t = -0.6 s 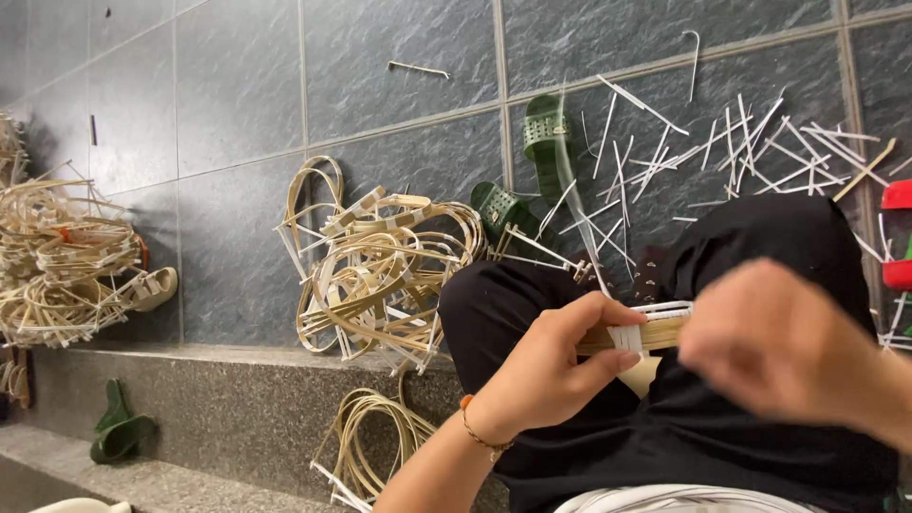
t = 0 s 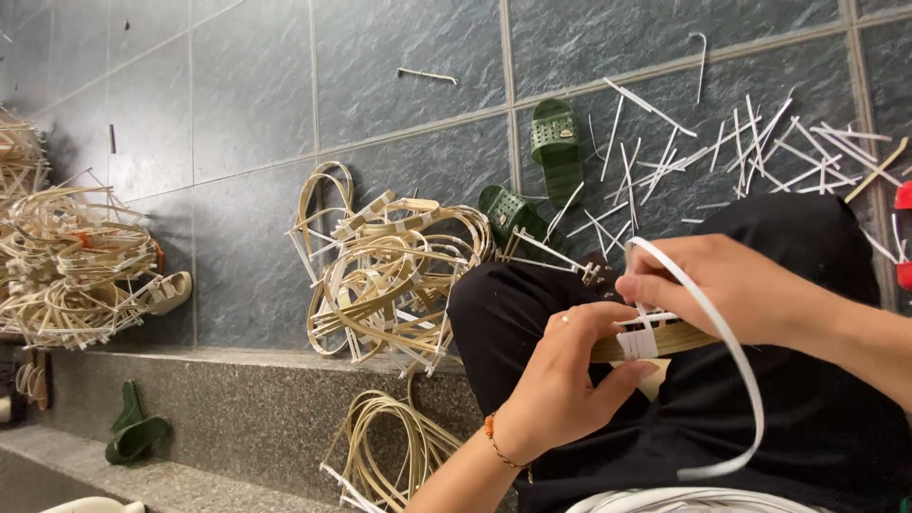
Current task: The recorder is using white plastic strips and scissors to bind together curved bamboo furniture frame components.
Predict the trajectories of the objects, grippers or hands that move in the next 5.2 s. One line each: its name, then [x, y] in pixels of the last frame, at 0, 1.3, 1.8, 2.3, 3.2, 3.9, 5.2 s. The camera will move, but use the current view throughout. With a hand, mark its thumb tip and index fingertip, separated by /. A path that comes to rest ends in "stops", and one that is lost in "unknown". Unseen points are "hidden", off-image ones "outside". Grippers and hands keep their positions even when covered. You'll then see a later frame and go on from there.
curved bamboo frame piece: [664, 339] [661, 329] [659, 336] [629, 338] [670, 334] [668, 342] [642, 343]
long white plastic strip: [712, 313] [704, 341] [538, 226] [530, 273] [658, 439] [696, 213] [686, 389]
left hand: [646, 372]/[635, 320] [633, 365]/[611, 321] [621, 361]/[605, 318] [615, 356]/[612, 319] [633, 357]/[647, 328] [656, 373]/[656, 315] [672, 359]/[638, 319]
right hand: [615, 286]/[639, 299] [594, 301]/[595, 308] [562, 291]/[579, 295] [620, 320]/[626, 310] [647, 420]/[638, 406] [659, 300]/[663, 315] [715, 330]/[661, 302]

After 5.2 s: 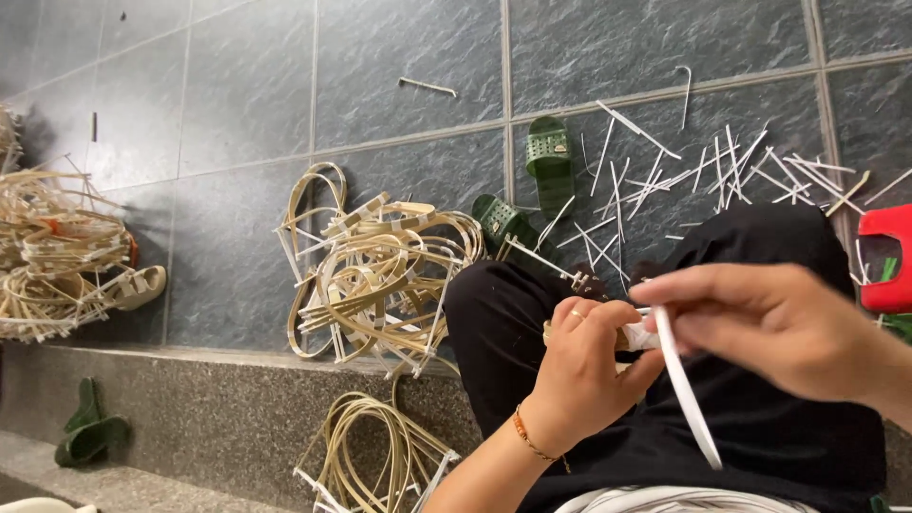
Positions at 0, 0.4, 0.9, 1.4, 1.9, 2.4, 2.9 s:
curved bamboo frame piece: [638, 336] [636, 339] [633, 339] [632, 338] [634, 338] [639, 339] [624, 288]
long white plastic strip: [680, 378] [722, 305] [669, 305] [660, 314] [673, 289] [699, 314] hidden
left hand: [665, 353]/[637, 313] [673, 358]/[630, 323] [670, 354]/[628, 323] [675, 356]/[629, 323] [669, 347]/[624, 324] [675, 354]/[638, 321] [742, 338]/[724, 311]
right hand: [708, 323]/[660, 297] [656, 321]/[641, 297] [652, 319]/[637, 292] [646, 322]/[634, 294] [644, 315]/[643, 307] [668, 323]/[658, 304] unknown

